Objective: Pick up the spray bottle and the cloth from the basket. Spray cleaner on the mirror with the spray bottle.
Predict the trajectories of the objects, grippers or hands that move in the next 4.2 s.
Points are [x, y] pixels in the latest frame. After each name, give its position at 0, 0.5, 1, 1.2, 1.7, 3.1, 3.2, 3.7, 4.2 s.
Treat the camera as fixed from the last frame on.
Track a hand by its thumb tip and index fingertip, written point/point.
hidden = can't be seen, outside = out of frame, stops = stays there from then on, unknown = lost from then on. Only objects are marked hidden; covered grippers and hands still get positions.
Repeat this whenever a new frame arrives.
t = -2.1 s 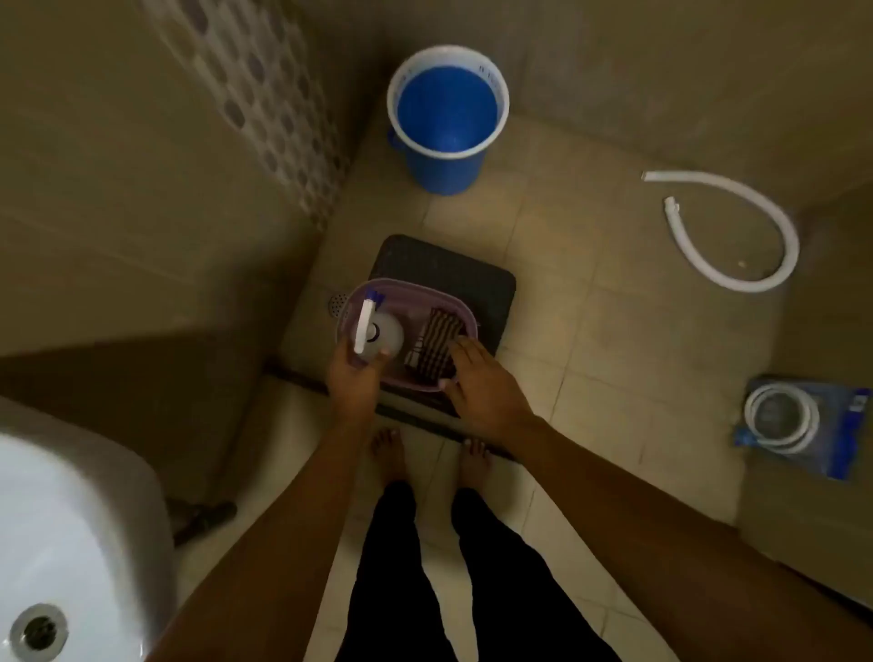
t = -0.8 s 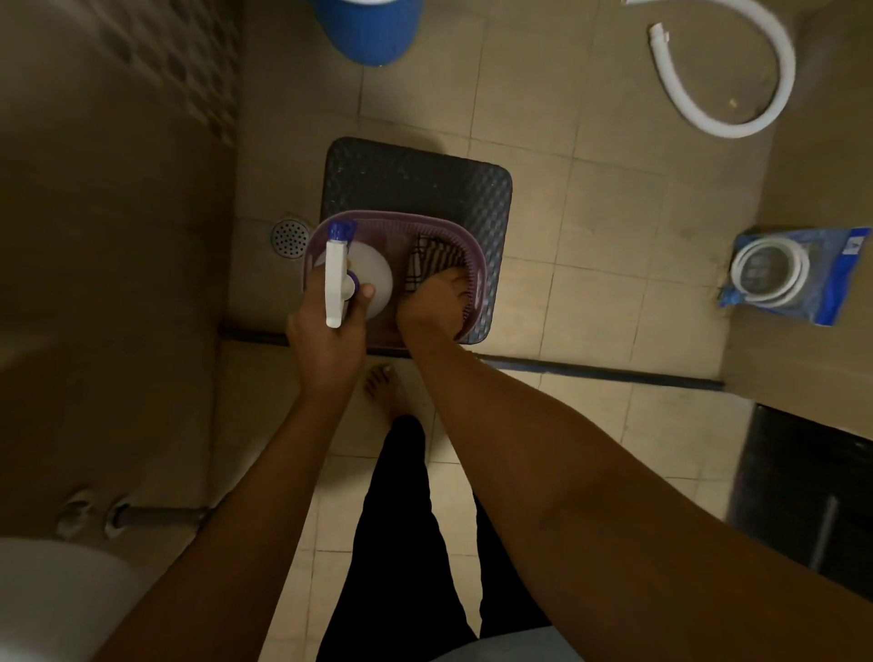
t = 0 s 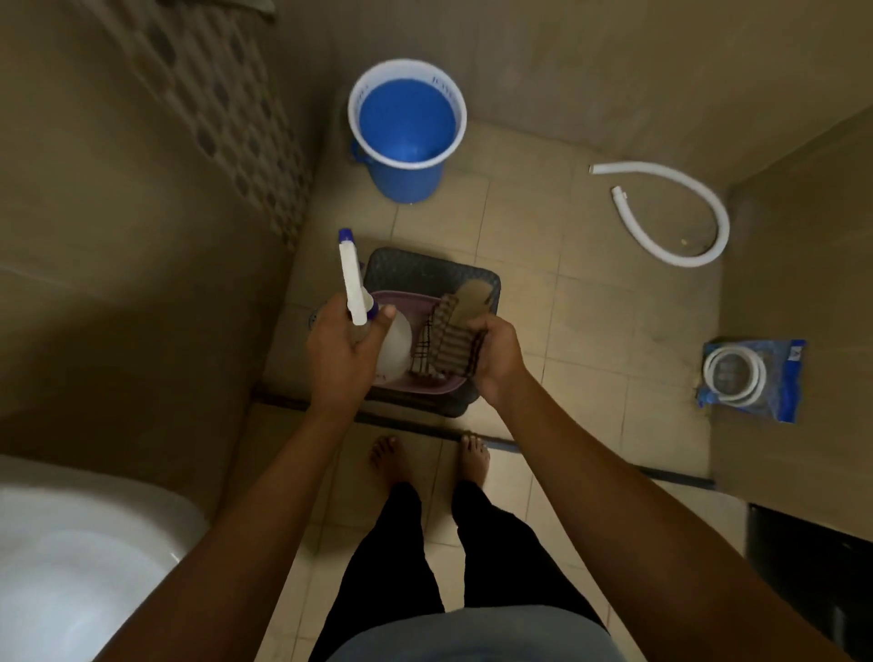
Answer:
white spray bottle with blue nozzle: [372, 321] [344, 327] [205, 546] outside hidden hidden hidden hidden hidden
dark checkered cloth: [454, 332] [449, 314] [421, 378] [307, 547] outside hidden hidden hidden hidden
left hand: [391, 308]/[372, 306] [361, 286]/[325, 268] [187, 415]/[100, 489] outside unknown
right hand: [465, 329]/[447, 321] [453, 292]/[427, 285] [370, 321]/[339, 322] [257, 495]/[190, 554] outside unknown

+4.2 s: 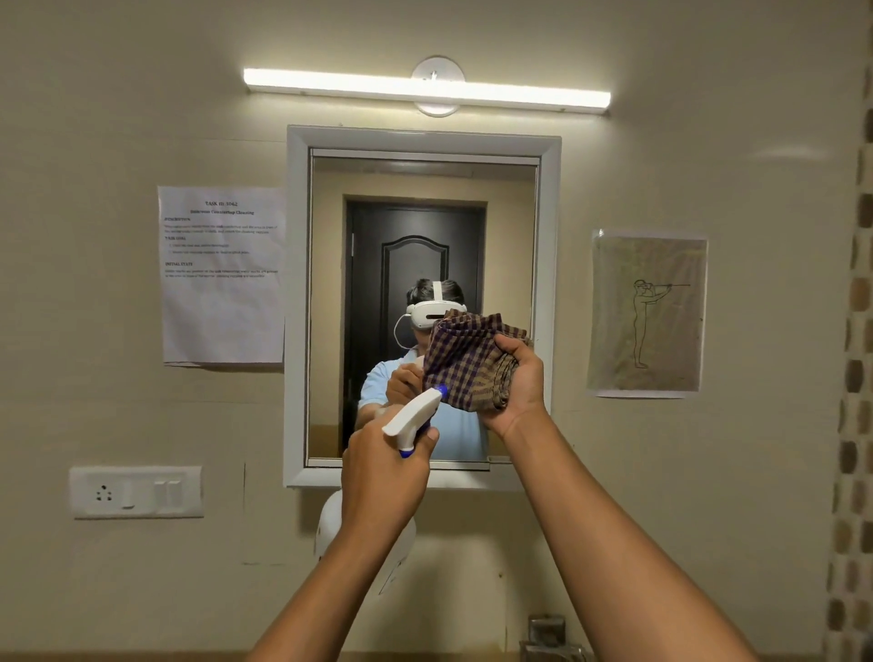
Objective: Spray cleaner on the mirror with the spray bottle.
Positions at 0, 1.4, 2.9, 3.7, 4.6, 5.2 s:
white spray bottle with blue nozzle: [383, 489] [306, 319] [281, 392] [434, 448] [297, 512] [303, 586]
dark checkered cloth: [472, 362] [596, 326] [567, 352] [649, 381] [591, 411] [620, 446]
left hand: [437, 422]/[406, 399] [332, 246]/[303, 246] [313, 325]/[294, 322] [470, 379]/[440, 365] [331, 439]/[316, 444] [341, 502]/[331, 508]
right hand: [490, 343]/[475, 334] [613, 312]/[589, 291] [570, 335]/[559, 325] [653, 365]/[636, 350] [602, 394]/[582, 374] [621, 428]/[610, 409]

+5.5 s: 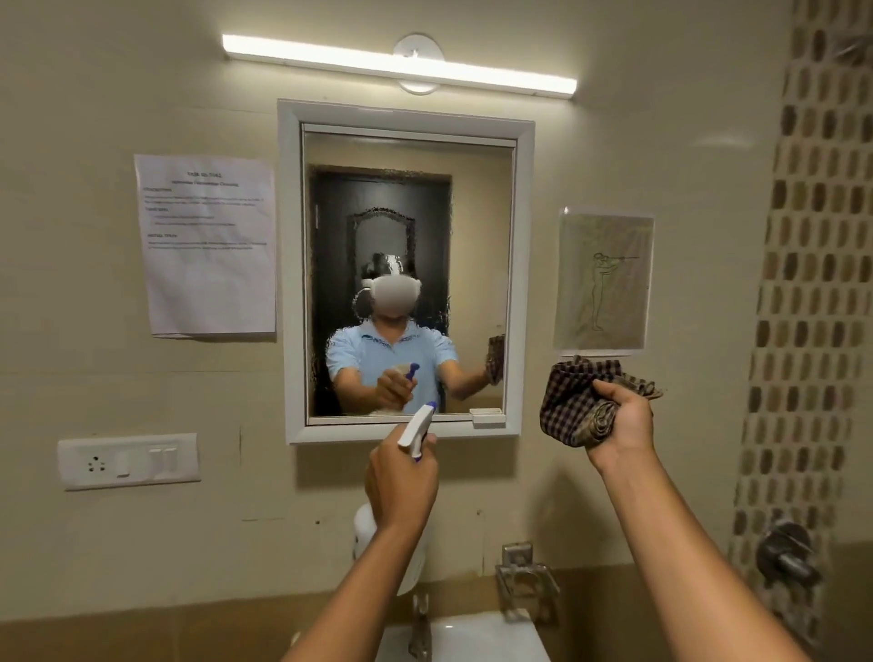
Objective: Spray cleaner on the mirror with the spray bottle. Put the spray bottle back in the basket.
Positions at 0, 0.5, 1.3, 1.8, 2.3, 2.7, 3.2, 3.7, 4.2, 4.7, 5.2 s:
white spray bottle with blue nozzle: [401, 498] [454, 499] outside outside outside outside outside outside outside outside hidden
dark checkered cloth: [588, 401] [598, 436] outside outside outside outside outside outside outside outside [629, 620]
left hand: [429, 432]/[420, 420] [480, 431]/[469, 425] [757, 610]/[757, 610] outside outside outside outside outside outside outside [562, 596]/[536, 544]
right hand: [588, 386]/[576, 373] [599, 421]/[589, 405] outside outside outside outside outside outside outside outside [636, 630]/[617, 596]

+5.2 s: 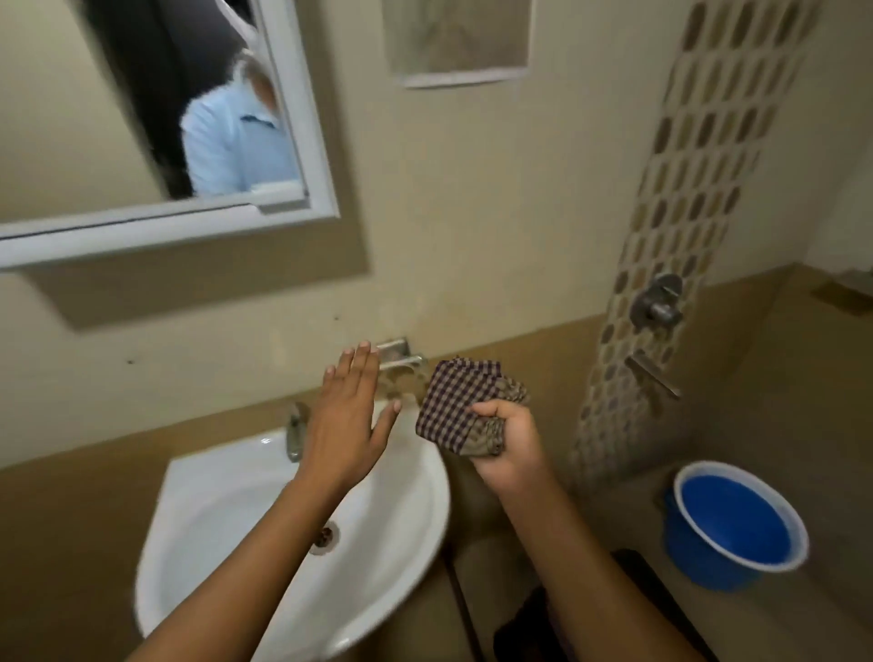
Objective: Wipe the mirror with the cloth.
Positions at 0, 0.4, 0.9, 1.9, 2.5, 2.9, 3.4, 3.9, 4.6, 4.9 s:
dark checkered cloth: [467, 407] [271, 332] [127, 115] outside outside outside outside outside outside outside
left hand: [396, 397]/[372, 348] [98, 307]/[39, 233] outside outside outside outside outside outside outside outside
right hand: [472, 415]/[458, 386] [268, 324]/[265, 302] [96, 130]/[121, 86] outside outside outside outside outside outside outside

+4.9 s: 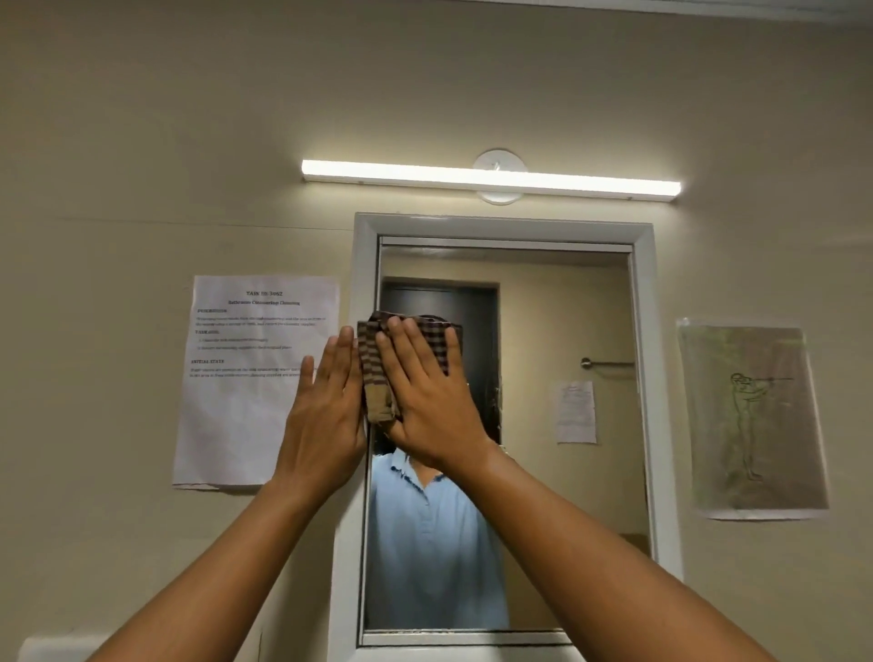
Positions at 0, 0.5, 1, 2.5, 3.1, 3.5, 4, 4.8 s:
dark checkered cloth: [406, 364] [501, 287] [603, 361] [568, 380] [582, 473] [429, 413] [419, 512] [613, 513]
left hand: [367, 398]/[361, 340] [382, 376]/[371, 322] [377, 410]/[367, 355] [356, 477]/[361, 404] [375, 494]/[358, 428] [356, 509]/[354, 444] [355, 524]/[354, 458] [365, 554]/[353, 483]
right hand: [375, 403]/[385, 338] [473, 313]/[489, 259] [559, 393]/[596, 335] [536, 407]/[554, 354] [544, 492]/[582, 440] [391, 444]/[416, 385] [401, 546]/[400, 479] [583, 540]/[610, 482]

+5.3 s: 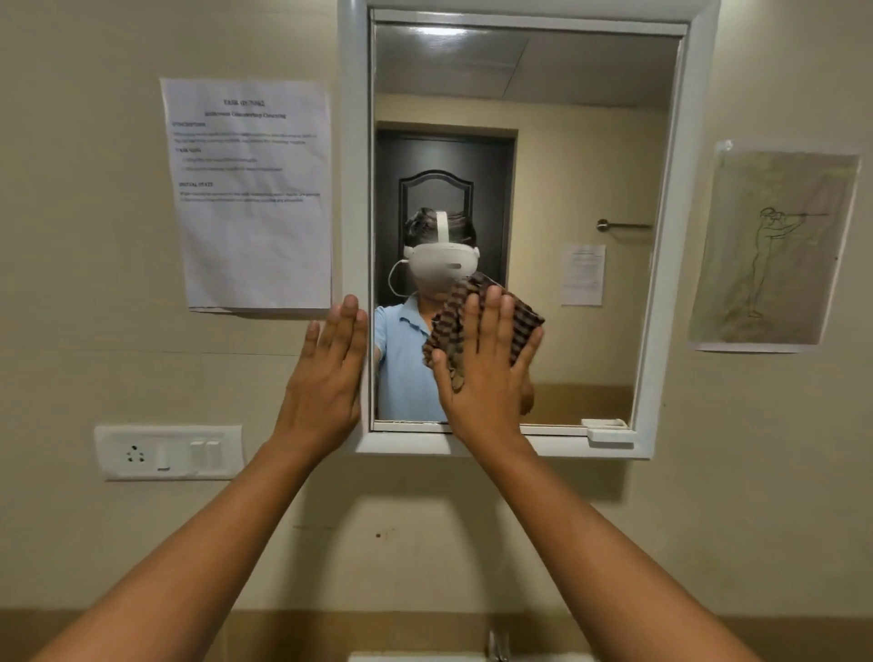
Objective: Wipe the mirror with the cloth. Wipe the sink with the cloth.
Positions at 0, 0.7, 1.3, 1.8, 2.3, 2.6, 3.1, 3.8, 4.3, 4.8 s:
dark checkered cloth: [482, 328] [407, 381] [550, 382] [602, 362] [454, 412] [470, 452] [477, 585] outside outside outside
left hand: [350, 373]/[356, 310] [353, 409]/[354, 349] [358, 413]/[365, 350] [360, 411]/[362, 351] [361, 408]/[364, 350] [359, 417]/[363, 355] [381, 517]/[373, 467] outside outside outside
right hand: [442, 348]/[480, 297] [387, 416]/[390, 358] [526, 412]/[533, 358] [573, 395]/[593, 338] [443, 448]/[436, 389] [487, 480]/[446, 443] [480, 575]/[482, 545] outside outside outside

